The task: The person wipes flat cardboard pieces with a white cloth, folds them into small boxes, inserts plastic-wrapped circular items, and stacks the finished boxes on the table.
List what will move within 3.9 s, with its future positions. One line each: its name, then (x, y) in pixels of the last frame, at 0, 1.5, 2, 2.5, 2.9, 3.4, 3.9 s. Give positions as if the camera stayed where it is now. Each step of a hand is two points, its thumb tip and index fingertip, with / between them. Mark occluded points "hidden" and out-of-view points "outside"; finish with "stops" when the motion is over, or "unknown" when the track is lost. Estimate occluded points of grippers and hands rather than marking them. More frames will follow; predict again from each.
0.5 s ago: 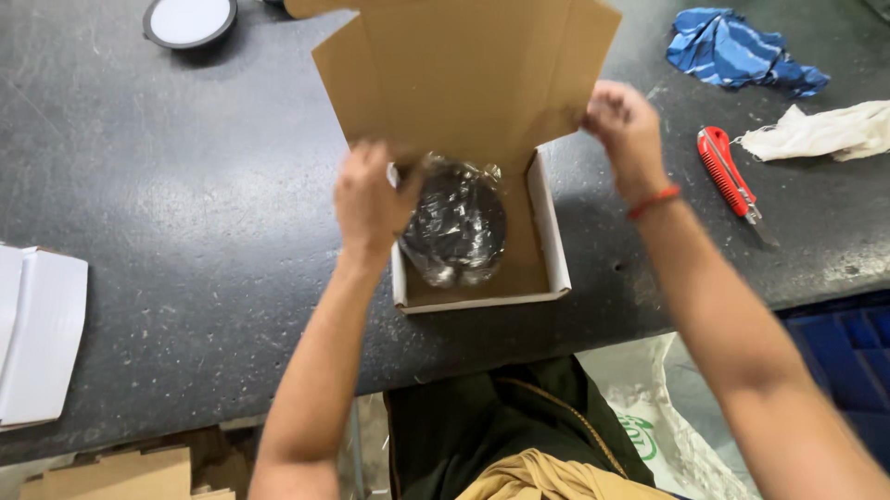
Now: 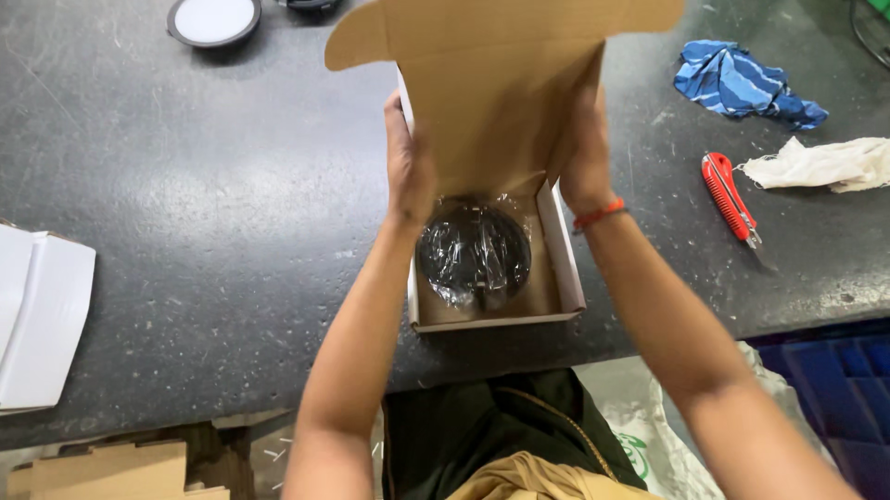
white cardboard box with brown interior: (495, 183) (489, 172) (488, 171) (482, 164) (476, 166) (485, 166) (486, 163)
left hand: (403, 122)/(418, 89) (358, 178)/(364, 201) (362, 185)/(365, 207) (370, 178)/(372, 201) (361, 179)/(363, 200) (451, 202)/(393, 107) (443, 192)/(417, 154)
right hand: (598, 89)/(573, 57) (599, 87)/(620, 126) (605, 110)/(616, 148) (605, 94)/(600, 107) (596, 93)/(607, 107) (577, 129)/(603, 103) (542, 169)/(581, 113)

